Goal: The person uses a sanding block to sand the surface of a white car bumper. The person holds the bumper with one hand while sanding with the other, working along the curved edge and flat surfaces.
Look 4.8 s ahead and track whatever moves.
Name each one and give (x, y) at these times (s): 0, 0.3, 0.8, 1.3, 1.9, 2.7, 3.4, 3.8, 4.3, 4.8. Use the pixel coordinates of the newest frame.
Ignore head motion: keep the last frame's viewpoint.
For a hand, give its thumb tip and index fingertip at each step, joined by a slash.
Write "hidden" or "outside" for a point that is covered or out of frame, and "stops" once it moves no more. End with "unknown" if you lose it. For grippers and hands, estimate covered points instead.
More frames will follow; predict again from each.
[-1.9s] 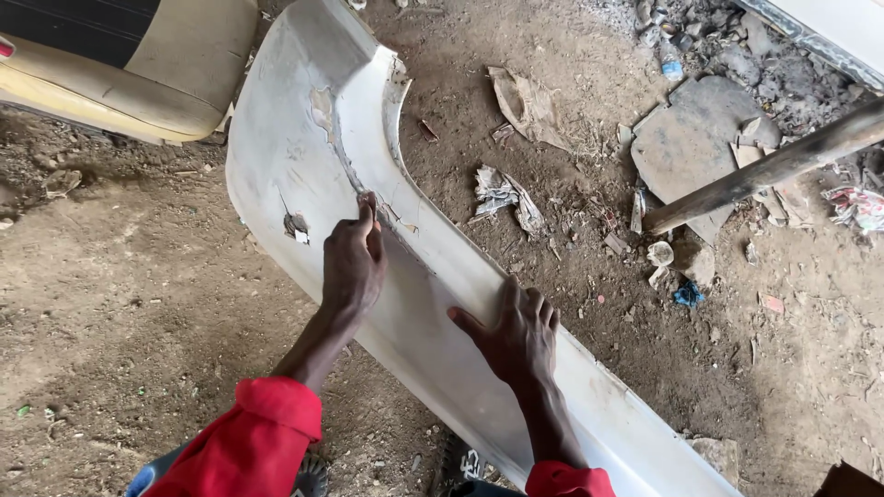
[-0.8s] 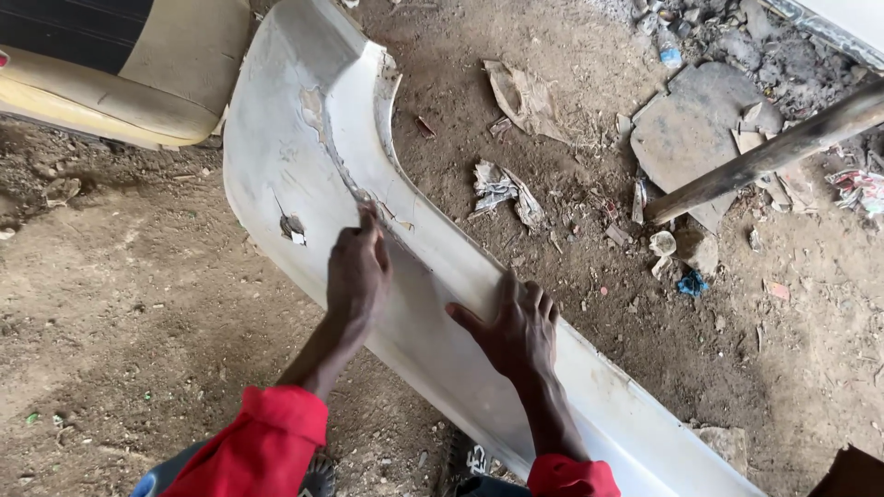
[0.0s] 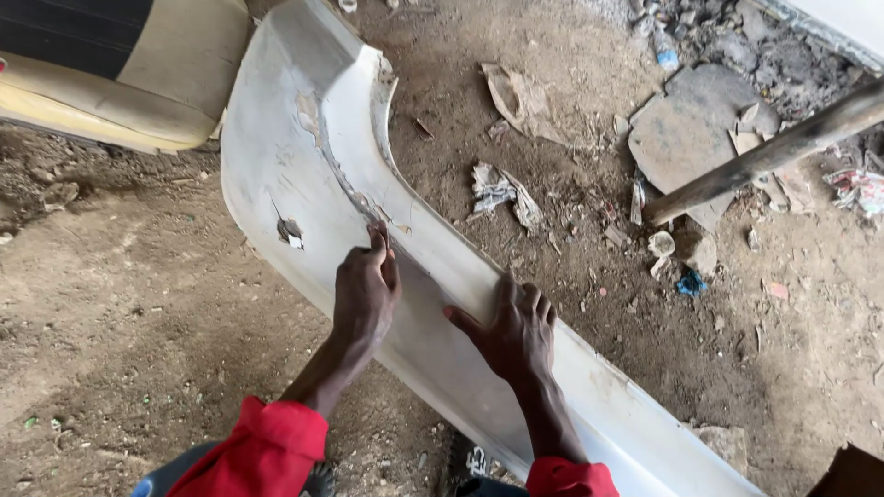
small reddish-brown sanding block: (378, 229) (371, 222) (383, 236) (399, 251) (385, 239) (403, 246) (418, 263) (415, 254) (424, 259) (422, 261)
left hand: (390, 255)/(387, 245) (384, 250)/(384, 247) (396, 258)/(392, 245) (408, 271)/(406, 266) (402, 266)/(401, 261) (418, 271)/(409, 260) (430, 286)/(421, 267) (420, 281)/(412, 258) (435, 289)/(419, 262) (425, 290)/(415, 256)

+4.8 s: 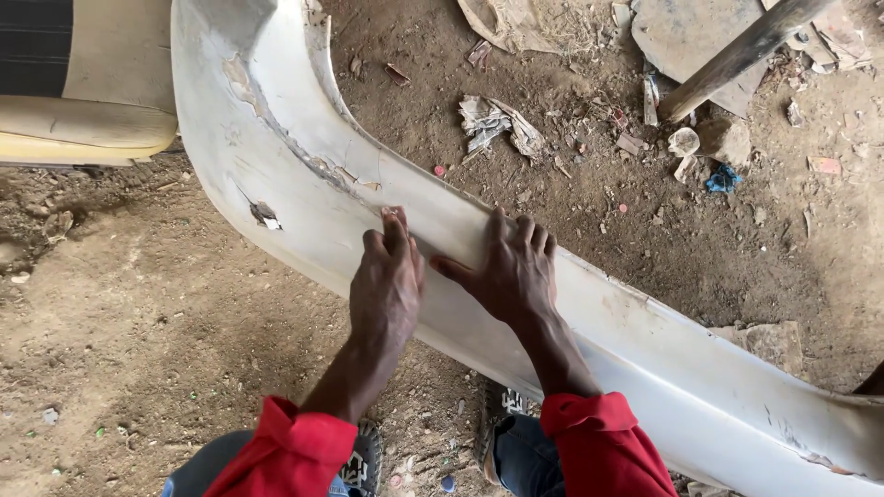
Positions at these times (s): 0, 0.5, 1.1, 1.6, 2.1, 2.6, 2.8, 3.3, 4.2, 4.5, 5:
small reddish-brown sanding block: (394, 215) (367, 192) (353, 184) (371, 192) (369, 203) (399, 216) (363, 184) (359, 182) (362, 180) (382, 202) (365, 188)
left hand: (404, 246)/(385, 212) (382, 232)/(362, 196) (367, 214)/(349, 188) (382, 225)/(367, 197) (380, 231)/(367, 208) (402, 243)/(391, 210) (378, 218)/(363, 192) (375, 221)/(360, 192) (374, 218)/(362, 189) (390, 240)/(381, 210) (375, 224)/(364, 195)

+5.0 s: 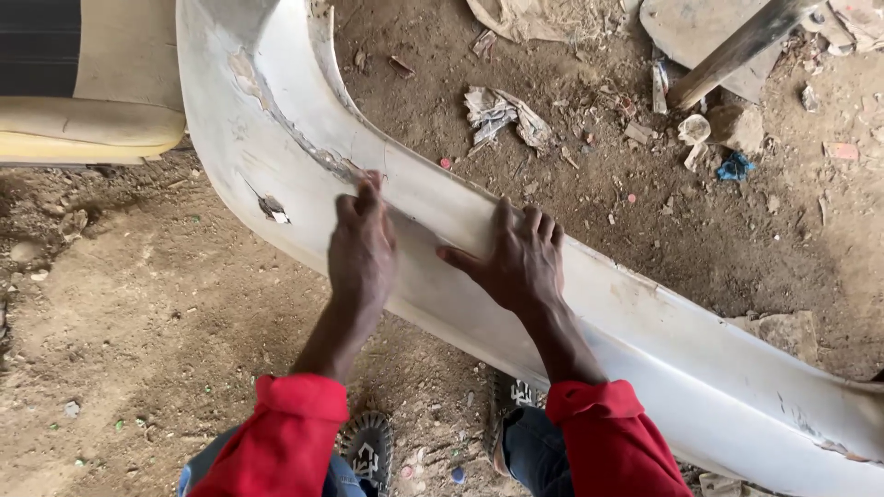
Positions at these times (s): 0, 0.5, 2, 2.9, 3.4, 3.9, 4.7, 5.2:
small reddish-brown sanding block: (370, 181) (353, 174) (368, 184) (377, 183) (388, 194) (399, 214) (366, 174) (363, 174)
left hand: (381, 217)/(369, 188) (367, 206)/(355, 182) (379, 218)/(367, 186) (387, 224)/(376, 190) (396, 232)/(385, 200) (403, 246)/(393, 210) (379, 216)/(368, 185) (377, 212)/(365, 186)

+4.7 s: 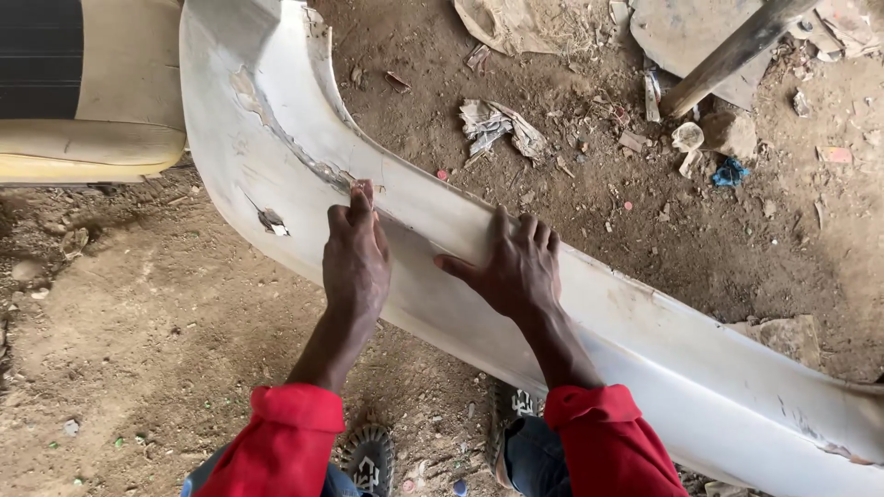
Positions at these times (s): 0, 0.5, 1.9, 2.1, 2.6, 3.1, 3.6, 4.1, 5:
small reddish-brown sanding block: (362, 189) (360, 189) (366, 205) (382, 213) (372, 195) (339, 196) (333, 186) (336, 185) (326, 188)
left hand: (376, 231)/(365, 200) (374, 226)/(362, 202) (381, 235)/(371, 212) (391, 241)/(382, 216) (384, 227)/(374, 206) (357, 226)/(345, 203) (352, 217)/(345, 202) (351, 214)/(340, 197) (345, 217)/(339, 202)

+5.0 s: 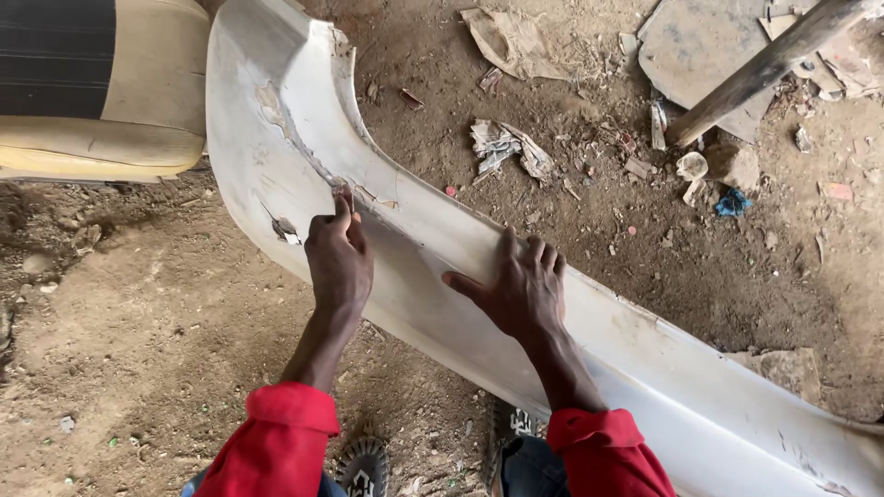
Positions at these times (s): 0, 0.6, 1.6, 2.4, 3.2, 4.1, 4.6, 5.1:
small reddish-brown sanding block: (343, 195) (371, 215) (374, 215) (354, 203) (339, 196) (335, 193) stops
left hand: (360, 224)/(355, 209) (382, 239)/(373, 224) (388, 242)/(377, 229) (370, 228)/(362, 214) (362, 222)/(356, 209) (344, 207)/(340, 202) (359, 232)/(348, 209) (364, 215)/(352, 196)

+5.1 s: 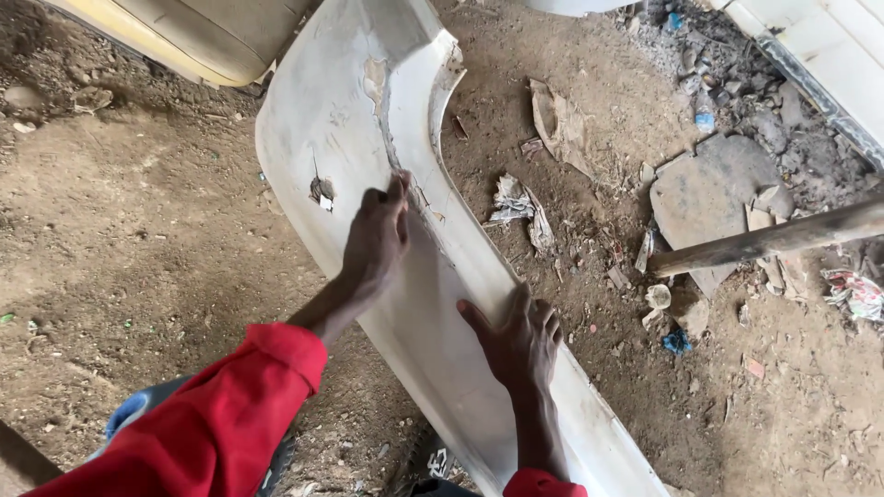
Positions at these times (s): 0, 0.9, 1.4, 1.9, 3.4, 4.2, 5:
small reddish-brown sanding block: (401, 181) (402, 191) (401, 185) (408, 205) (401, 184) (418, 220) (416, 220)
left hand: (415, 215)/(410, 193) (415, 207)/(405, 208) (409, 201)/(401, 206) (416, 231)/(413, 222) (412, 210)/(407, 193) (418, 228)/(414, 221) (422, 243)/(416, 224)

